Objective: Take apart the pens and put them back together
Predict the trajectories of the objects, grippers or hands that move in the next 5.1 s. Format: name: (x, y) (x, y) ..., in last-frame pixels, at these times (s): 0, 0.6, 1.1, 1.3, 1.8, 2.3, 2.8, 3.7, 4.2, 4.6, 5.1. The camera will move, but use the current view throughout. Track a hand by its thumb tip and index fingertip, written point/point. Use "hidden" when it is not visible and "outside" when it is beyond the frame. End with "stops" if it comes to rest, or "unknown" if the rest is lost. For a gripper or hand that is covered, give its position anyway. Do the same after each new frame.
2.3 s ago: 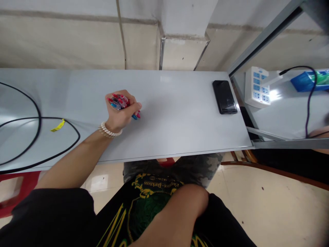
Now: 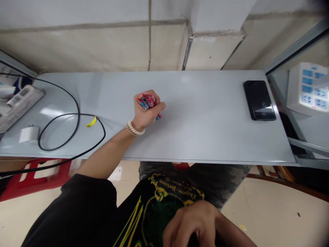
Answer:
bunch of red and blue pens: (149, 104) (148, 103) (152, 103) (156, 104) (173, 99) (167, 105) (169, 107) (173, 106) (173, 105) (171, 104) (170, 103)
left hand: (170, 101)/(153, 107) (171, 100)/(155, 106) (171, 92)/(156, 103) (170, 88)/(159, 103) (174, 100)/(167, 91) (164, 102)/(161, 90) (166, 124)/(164, 96) (176, 129)/(174, 101) (177, 128)/(174, 100) (177, 126)/(174, 100) (175, 125)/(174, 98)
right hand: outside outside (171, 127)/(172, 113) (158, 119)/(159, 99) (166, 107)/(175, 90) (166, 108)/(174, 93) (173, 118)/(173, 98) (177, 126)/(170, 109) (179, 126)/(173, 107) (176, 122)/(171, 105) (175, 121)/(170, 104)

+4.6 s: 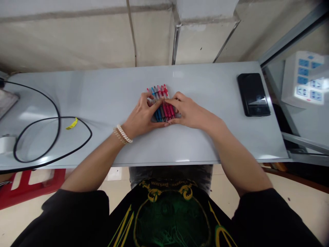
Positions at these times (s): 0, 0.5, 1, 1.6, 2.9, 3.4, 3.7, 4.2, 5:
right hand: (167, 123)/(161, 104) (166, 122)/(160, 104) (166, 121)/(160, 102) (166, 122)/(163, 108) (176, 115)/(170, 112) (172, 117)/(165, 106) (173, 117)/(168, 113) (173, 116)/(165, 104) (170, 119)/(164, 106)

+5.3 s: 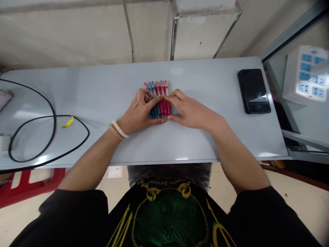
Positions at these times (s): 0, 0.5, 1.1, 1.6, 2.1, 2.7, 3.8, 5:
left hand: (165, 122)/(164, 96) (165, 123)/(159, 90) (165, 125)/(158, 90) (165, 124)/(159, 91) stops

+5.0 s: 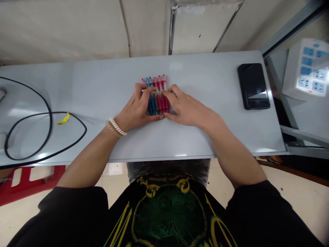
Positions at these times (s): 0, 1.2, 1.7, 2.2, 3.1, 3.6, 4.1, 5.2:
bunch of red and blue pens: (156, 95) (155, 95) (154, 95) (155, 96) (150, 95) stops
red pen: (166, 94) (166, 94) (172, 94) (178, 94) (176, 96) stops
left hand: (163, 119)/(157, 89) (155, 105)/(146, 81) (149, 93)/(139, 81) (149, 93)/(141, 84) (157, 101)/(161, 101) (157, 101)/(162, 105) (158, 102)/(161, 105) (163, 103)/(158, 108)
right hand: (166, 114)/(160, 97) (165, 111)/(162, 91) (172, 95)/(171, 99) (178, 95)/(174, 97) (160, 104)/(157, 81) (160, 102)/(157, 79) (157, 94)/(155, 69) (153, 91)/(150, 70)

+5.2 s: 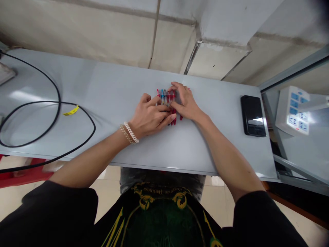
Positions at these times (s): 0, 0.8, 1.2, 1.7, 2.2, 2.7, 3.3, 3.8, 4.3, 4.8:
bunch of red and blue pens: (167, 106) (170, 107) (171, 107) (174, 111) stops
red pen: (185, 105) (185, 105) (185, 105) (186, 106) (192, 113) (183, 106) (172, 107) (173, 102) stops
blue pen with pink top: (158, 104) (158, 105) (155, 105) (157, 110) stops
left hand: (176, 116)/(168, 118) (177, 118)/(169, 118) (177, 119)/(170, 118) (157, 91)/(154, 99) (171, 106)/(169, 100) (167, 98)/(171, 98) (161, 89)/(162, 97) (158, 84)/(159, 93) (157, 82)/(157, 90) (157, 81)/(156, 90)
right hand: (166, 102)/(167, 84) (165, 103)/(167, 84) (167, 103)/(168, 84) (182, 94)/(181, 92) (191, 102)/(190, 91) (185, 107)/(187, 106) (178, 111)/(171, 105) (179, 109)/(176, 102) (177, 112)/(176, 103) (178, 112)/(177, 108)

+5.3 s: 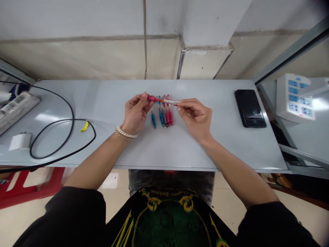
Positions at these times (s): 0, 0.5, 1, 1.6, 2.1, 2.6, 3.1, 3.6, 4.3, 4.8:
red pen: (162, 100) (171, 117) (160, 104) (162, 110) (167, 106) (171, 109) (174, 108) (179, 109) (166, 113) (166, 111)
clear pen barrel with red clip: hidden hidden hidden (140, 93) (144, 95) (145, 96) (147, 97) (147, 97) (148, 97) (150, 100)
left hand: (150, 90)/(149, 98) (174, 125)/(175, 119) (166, 104)/(162, 107) (146, 89)/(146, 94) (146, 92)/(146, 94) (149, 93)/(148, 96) (151, 94)/(149, 96) (151, 93)/(150, 97) (151, 92)/(149, 97) (157, 98)/(152, 100)
right hand: (177, 106)/(176, 106) (174, 108)/(177, 93) (165, 118)/(165, 110) (166, 118)/(166, 114) (170, 114)/(167, 112) (170, 114)/(168, 113) (170, 115)/(171, 109) (170, 115)/(173, 111) (164, 122)/(169, 127) (166, 119)/(170, 116)

